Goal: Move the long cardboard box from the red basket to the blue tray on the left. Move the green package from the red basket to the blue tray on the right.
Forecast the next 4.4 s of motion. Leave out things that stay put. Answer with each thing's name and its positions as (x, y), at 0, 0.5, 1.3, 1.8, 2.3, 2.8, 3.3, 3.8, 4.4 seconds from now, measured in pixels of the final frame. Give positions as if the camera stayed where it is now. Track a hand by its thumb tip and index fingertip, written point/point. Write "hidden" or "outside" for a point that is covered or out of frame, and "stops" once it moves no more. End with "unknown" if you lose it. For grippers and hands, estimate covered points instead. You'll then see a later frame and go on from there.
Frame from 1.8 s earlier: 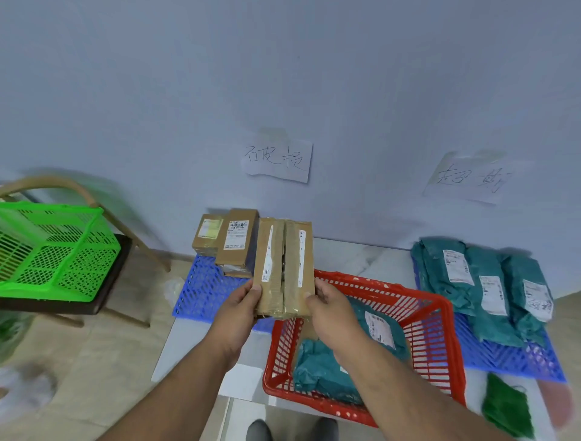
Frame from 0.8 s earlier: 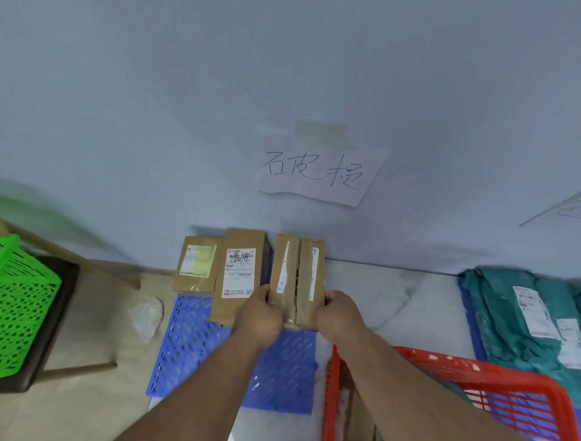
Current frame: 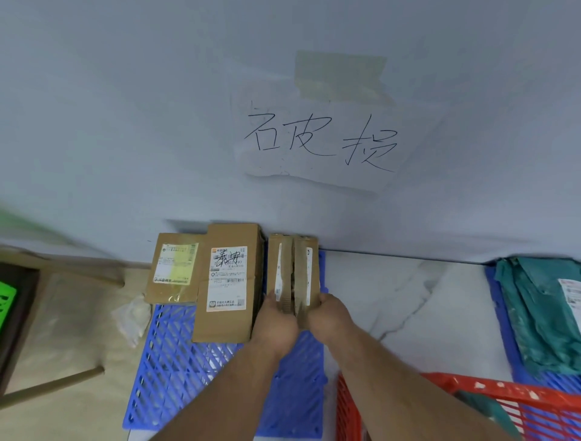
short green package: (488, 411) (488, 411) (488, 411) (488, 411) (488, 411) (469, 439) outside outside outside
left hand: (285, 323)/(286, 294) (316, 343)/(293, 314) outside outside outside outside outside outside outside
right hand: (311, 318)/(306, 314) (376, 353)/(372, 339) outside outside outside (506, 433)/(469, 391) outside outside outside

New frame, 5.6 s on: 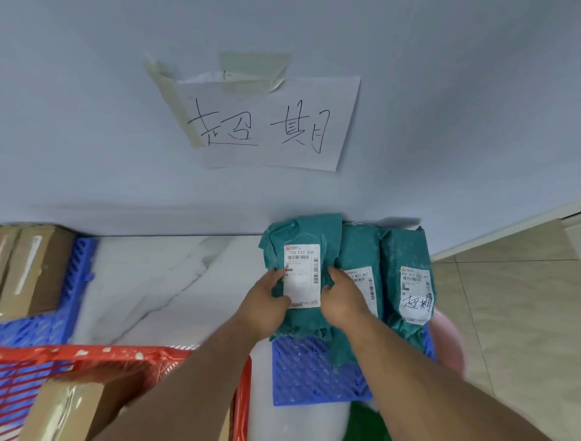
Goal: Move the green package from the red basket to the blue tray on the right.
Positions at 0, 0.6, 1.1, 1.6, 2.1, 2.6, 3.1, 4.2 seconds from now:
long green package: outside outside outside outside outside outside outside (400, 349)
left hand: (283, 297)/(284, 268) (128, 368)/(125, 331) outside outside outside outside outside (370, 354)/(387, 344)
right hand: (329, 288)/(332, 265) (279, 368)/(291, 326) outside outside/(148, 440) outside outside outside (444, 307)/(412, 339)

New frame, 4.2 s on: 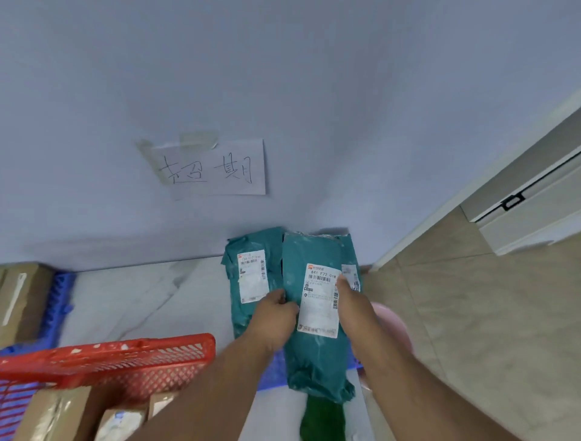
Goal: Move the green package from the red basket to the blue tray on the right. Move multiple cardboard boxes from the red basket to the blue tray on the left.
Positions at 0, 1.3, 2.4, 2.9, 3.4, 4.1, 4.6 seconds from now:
long green package: (318, 309) (312, 281) stops
large cardboard box with handwritten label: (56, 415) (56, 415) (56, 415) (56, 415) (56, 415) outside outside
left hand: (293, 310)/(303, 302) (279, 307)/(268, 288) outside outside outside outside outside
right hand: (342, 276)/(325, 301) (346, 260)/(335, 265) outside outside outside outside outside

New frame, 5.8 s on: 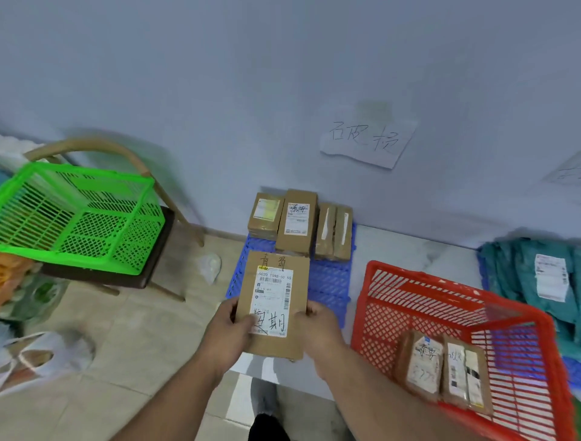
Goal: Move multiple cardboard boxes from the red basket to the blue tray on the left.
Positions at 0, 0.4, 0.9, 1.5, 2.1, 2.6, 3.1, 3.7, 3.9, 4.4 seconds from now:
large cardboard box with handwritten label: (273, 303) (249, 288) (254, 275) (249, 265) (244, 264) stops
small cardboard box marked 8772: (423, 366) (423, 366) (423, 366) (423, 366) (423, 366) (423, 366) (422, 363) (438, 316) (407, 292) (310, 286)
left hand: (252, 319)/(251, 302) (223, 292)/(228, 282) (230, 282)/(236, 266) (242, 265)/(244, 253) (406, 340)/(404, 329) (423, 364)/(408, 352) (419, 376)/(420, 363) (441, 346)/(446, 322) (405, 320)/(407, 296) (294, 303)/(310, 290)
right hand: (298, 317)/(286, 312) (260, 285)/(256, 288) (258, 277)/(256, 273) (280, 281)/(287, 285) (469, 376)/(458, 370) (450, 373)/(441, 375) (444, 380)/(433, 378) (466, 341)/(449, 321) (440, 319)/(420, 296) (325, 302)/(314, 288)

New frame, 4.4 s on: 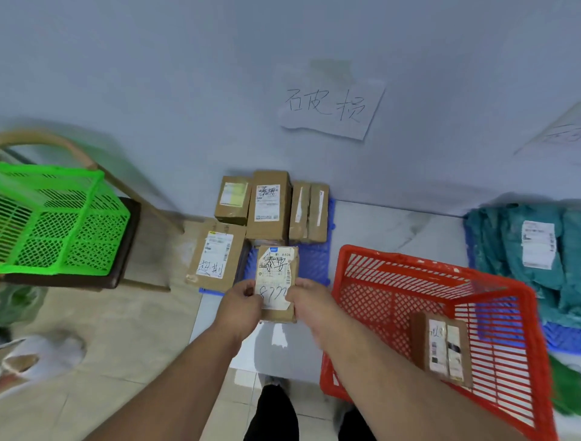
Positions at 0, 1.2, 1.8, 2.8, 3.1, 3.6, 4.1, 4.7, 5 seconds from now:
small cardboard box marked 8772: (276, 282) (263, 269) stops
small taped cardboard box with split label: (446, 349) (446, 349) (446, 349) (445, 345) (431, 343) (409, 327) (394, 323) (428, 332) (405, 306)
left hand: (255, 305)/(270, 291) (253, 290)/(258, 272) (328, 281)/(321, 262) (441, 346)/(418, 335) (428, 355)/(432, 344) (405, 355)/(408, 356) (381, 347)/(386, 351) (421, 341)/(440, 328) (396, 308)/(407, 300)
right hand: (289, 301)/(279, 285) (271, 283)/(264, 274) (398, 318)/(390, 311) (469, 361)/(463, 357) (450, 360)/(446, 362) (440, 328)/(436, 318) (430, 328)/(432, 318) (444, 348)/(431, 336) (422, 329)/(405, 310)

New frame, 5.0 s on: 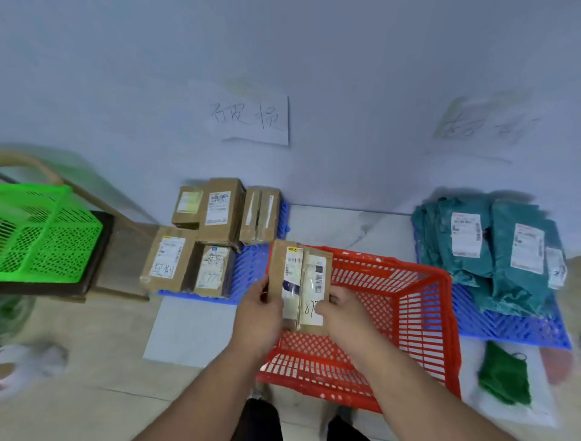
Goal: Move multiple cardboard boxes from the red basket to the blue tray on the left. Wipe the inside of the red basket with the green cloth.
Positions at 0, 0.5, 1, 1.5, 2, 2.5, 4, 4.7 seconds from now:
small taped cardboard box with split label: (300, 286) (217, 271) (235, 280) (247, 269) (246, 271) (245, 275) (245, 275) hidden
left hand: (282, 286)/(290, 278) (197, 269)/(205, 261) (212, 292)/(227, 284) (226, 282)/(236, 277) (231, 287)/(242, 276) (222, 266)/(221, 263) (469, 410)/(434, 374) (509, 374)/(482, 357)
right hand: (315, 307)/(306, 292) (221, 286)/(225, 273) (233, 293)/(239, 277) (249, 271)/(263, 275) (251, 280)/(261, 278) (237, 276)/(243, 270) (548, 437)/(537, 437) (509, 379)/(512, 367)

